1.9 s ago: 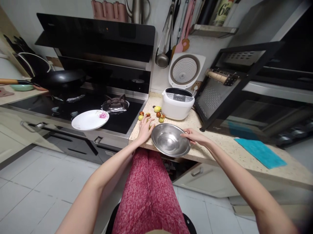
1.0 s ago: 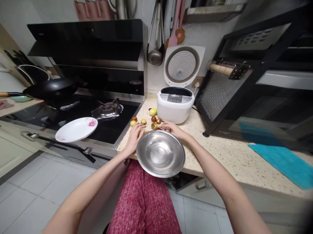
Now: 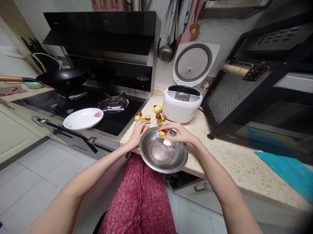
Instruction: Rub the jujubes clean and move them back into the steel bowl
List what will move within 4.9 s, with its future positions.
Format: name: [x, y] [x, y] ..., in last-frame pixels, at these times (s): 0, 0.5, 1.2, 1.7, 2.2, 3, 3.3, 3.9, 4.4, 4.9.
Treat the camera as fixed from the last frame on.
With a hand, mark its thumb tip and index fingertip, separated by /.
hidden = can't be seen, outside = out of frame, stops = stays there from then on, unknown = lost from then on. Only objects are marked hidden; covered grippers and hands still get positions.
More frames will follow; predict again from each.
yellow jujube with a red patch: [162, 133] [159, 146] [159, 147] [158, 143] [155, 144] stops
yellow-green jujube: [160, 122] [160, 122] [160, 122] [160, 122] [160, 122] [162, 121] [167, 117] [156, 136] [156, 144] [158, 143]
right hand: [163, 137]/[158, 131] [161, 149]/[153, 145] [162, 149]/[154, 145] [160, 145]/[155, 141] [169, 122]/[163, 119] [163, 124]/[159, 120] [169, 120]/[164, 113] [159, 140]/[153, 135] [155, 152]/[151, 146] [156, 150]/[152, 147]

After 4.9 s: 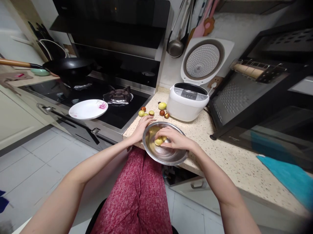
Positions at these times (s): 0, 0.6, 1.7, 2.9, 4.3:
steel bowl: [166, 143] [166, 143] [175, 143] stops
mottled yellow jujube: hidden hidden [153, 126] hidden [175, 139]
left hand: [153, 126]/[158, 121] [154, 126]/[159, 121] [154, 128]/[155, 123] [156, 132]/[165, 128] [152, 135]/[160, 126]
right hand: [159, 145]/[155, 142] [166, 128]/[163, 123] [174, 127]/[170, 123] [162, 133]/[160, 126] [176, 143]/[171, 137]

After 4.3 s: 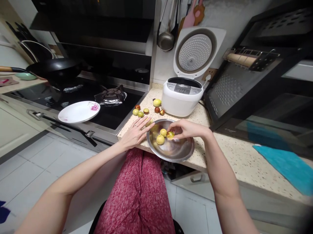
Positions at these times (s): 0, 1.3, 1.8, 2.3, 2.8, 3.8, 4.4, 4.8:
mottled yellow jujube: [171, 135] [166, 134] [166, 133] [163, 134] stops
mottled yellow jujube: hidden hidden hidden [140, 129] [140, 129] [159, 133] [171, 133] [172, 137]
left hand: [147, 133]/[154, 123] [146, 140]/[153, 126] [143, 129]/[149, 119] [144, 130]/[146, 117] [142, 131]/[144, 117] [151, 138]/[160, 131] [152, 155]/[159, 149] [147, 155]/[150, 150]
right hand: [172, 140]/[167, 134] [168, 138]/[163, 134] [170, 136]/[164, 132] [166, 128]/[163, 126] [164, 125]/[161, 126] [154, 140]/[150, 129] [173, 138]/[169, 132] [173, 141]/[170, 136]

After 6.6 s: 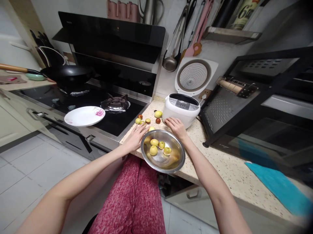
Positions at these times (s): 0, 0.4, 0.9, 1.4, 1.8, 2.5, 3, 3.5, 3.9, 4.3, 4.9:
small red and yellow jujube: [164, 132] [164, 138] [162, 151] stops
dark red jujube: [158, 121] [158, 121] [158, 121] [158, 121] [158, 121] [162, 126] [166, 132] [158, 159] stops
left hand: [146, 139]/[150, 127] [146, 140]/[151, 128] [146, 140]/[150, 128] [146, 140]/[150, 128] [147, 139]/[151, 127] [147, 138]/[151, 127] [148, 139]/[151, 127] [148, 140]/[151, 128] [147, 139]/[150, 127] [142, 130]/[146, 120] [142, 129]/[144, 128]
right hand: [167, 125]/[163, 121] [166, 141]/[162, 136] [163, 154]/[157, 151] [163, 149]/[158, 145] [168, 123]/[163, 123] [160, 123]/[157, 122] [168, 136]/[163, 130] [161, 160]/[153, 161] [160, 160]/[153, 158] [167, 135]/[164, 135] [165, 138]/[161, 138]

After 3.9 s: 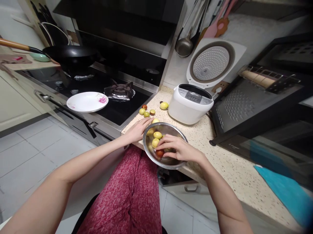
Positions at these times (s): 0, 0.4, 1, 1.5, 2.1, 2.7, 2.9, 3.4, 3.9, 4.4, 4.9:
green jujube: [146, 114] [146, 116] [145, 118] [154, 123] [167, 131] [170, 135] [169, 138] stops
round yellow jujube: [142, 111] [142, 111] [142, 111] [142, 111] [142, 111] [142, 111] [142, 111] [142, 111] [143, 112] [144, 117] [157, 125]
left hand: [150, 131]/[155, 119] [146, 121]/[151, 111] [145, 120]/[148, 119] [160, 137]/[166, 129] [153, 135]/[160, 134] [149, 134]/[157, 135] [149, 134]/[157, 136] [145, 118]/[150, 111] [143, 119]/[147, 109] [145, 120]/[147, 116] [158, 130]/[159, 122]
right hand: [162, 154]/[155, 151] [172, 129]/[169, 129] [170, 132]/[166, 132] [168, 137]/[161, 132] [170, 134]/[163, 128] [172, 137]/[166, 135] [171, 140]/[166, 138] [170, 140]/[166, 136] [169, 133]/[167, 133] [169, 132]/[166, 132] [169, 134]/[165, 124]

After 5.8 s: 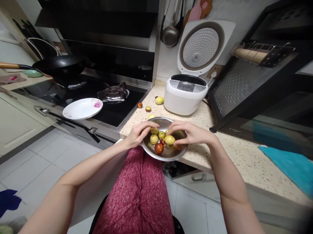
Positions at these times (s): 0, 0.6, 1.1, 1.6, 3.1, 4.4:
round yellow jujube: [169, 140] [169, 149] stops
small yellow-brown jujube: [148, 109] [148, 109] [148, 109] [148, 109] [161, 128] [162, 127]
left hand: [150, 129]/[158, 129] [146, 132]/[156, 133] [139, 115]/[143, 109] [141, 118]/[146, 115] [142, 120]/[145, 122] [133, 111]/[136, 105]
right hand: [172, 145]/[167, 138] [171, 152]/[164, 148] [165, 135]/[163, 133] [155, 112]/[152, 109] [164, 130]/[157, 129] [166, 113]/[164, 116]

